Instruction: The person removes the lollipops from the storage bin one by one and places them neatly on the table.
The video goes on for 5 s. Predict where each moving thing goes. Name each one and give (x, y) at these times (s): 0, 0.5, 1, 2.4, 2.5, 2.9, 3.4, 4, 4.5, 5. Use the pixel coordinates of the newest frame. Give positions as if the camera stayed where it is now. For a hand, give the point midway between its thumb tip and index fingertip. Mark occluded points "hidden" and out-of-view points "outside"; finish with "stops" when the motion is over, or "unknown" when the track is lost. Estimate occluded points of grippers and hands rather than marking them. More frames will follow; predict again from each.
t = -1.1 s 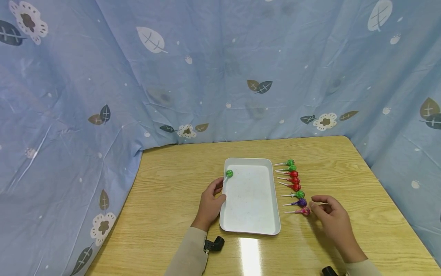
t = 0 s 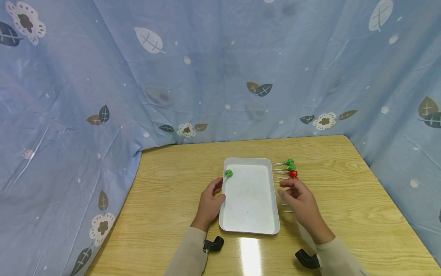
green lollipop: (229, 173) (229, 173) (229, 173) (229, 173) (229, 173) (229, 173) (228, 181) (230, 180) (234, 173) (244, 171)
right hand: (282, 188) (267, 185) (254, 179) (235, 176) (234, 175) (230, 173) (228, 182) (229, 183) (234, 174) (243, 171)

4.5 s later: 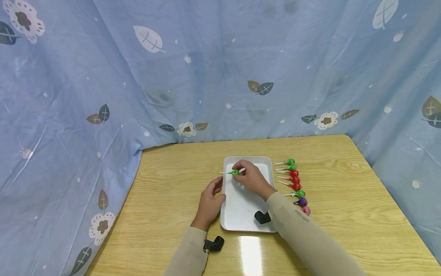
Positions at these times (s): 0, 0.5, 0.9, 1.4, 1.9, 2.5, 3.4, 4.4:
green lollipop: (235, 172) (245, 170) (249, 172) (252, 175) (260, 176) (276, 184) (298, 199) hidden
right hand: (234, 174) (244, 171) (249, 173) (252, 176) (260, 178) (277, 186) (299, 199) unknown

